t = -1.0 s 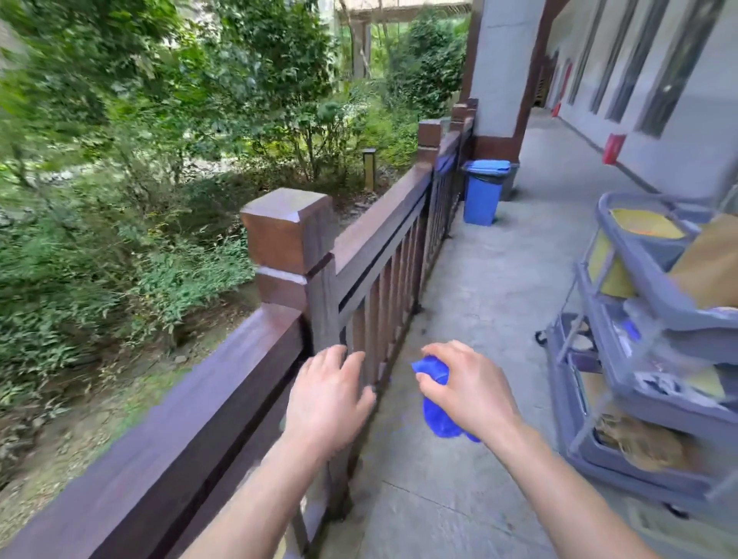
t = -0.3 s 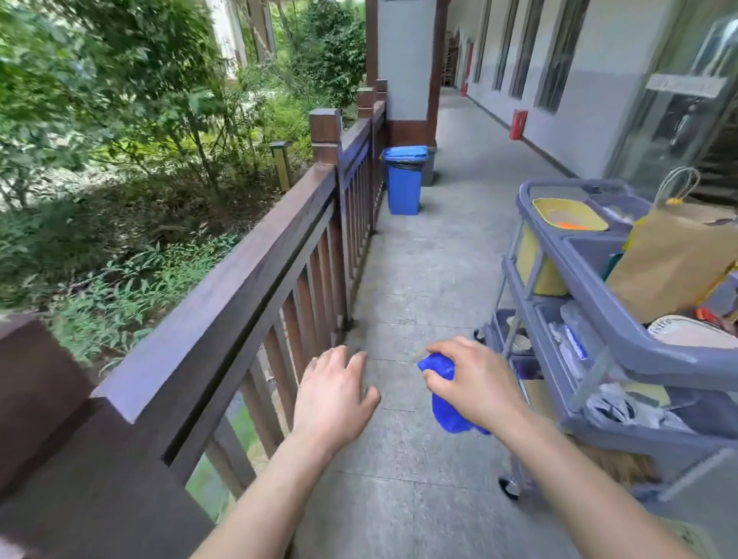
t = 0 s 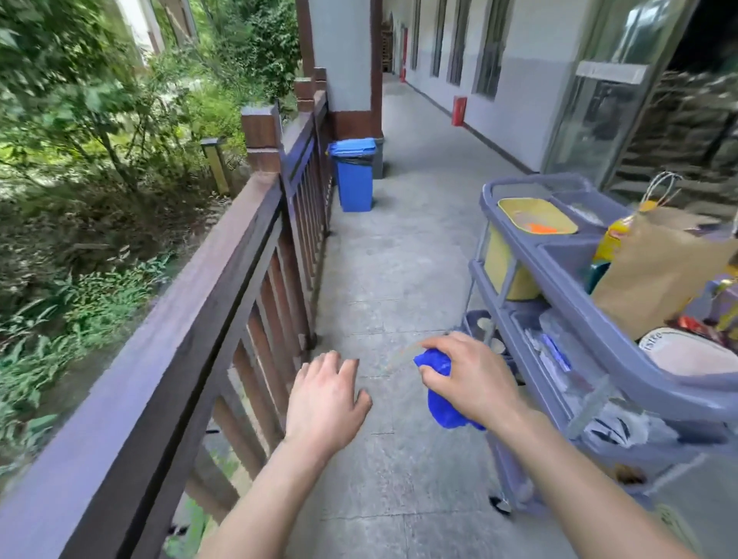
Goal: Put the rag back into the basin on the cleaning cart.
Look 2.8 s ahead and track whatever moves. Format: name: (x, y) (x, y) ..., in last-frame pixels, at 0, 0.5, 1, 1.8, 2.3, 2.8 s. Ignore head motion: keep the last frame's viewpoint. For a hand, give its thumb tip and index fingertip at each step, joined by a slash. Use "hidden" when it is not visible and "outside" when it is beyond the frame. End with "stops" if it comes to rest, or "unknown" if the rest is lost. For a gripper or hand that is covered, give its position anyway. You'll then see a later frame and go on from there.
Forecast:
blue rag: (444, 390) (458, 281) (485, 228) (540, 214) (545, 220) (542, 229)
left hand: (362, 387)/(353, 365) (403, 276)/(397, 264) (449, 216)/(448, 207) (512, 205)/(521, 206) (527, 215)/(532, 220) (526, 221)/(540, 224)
right hand: (428, 369)/(421, 347) (448, 266)/(448, 258) (480, 216)/(482, 212) (545, 208)/(553, 204) (553, 215)/(565, 212) (538, 225)/(554, 227)

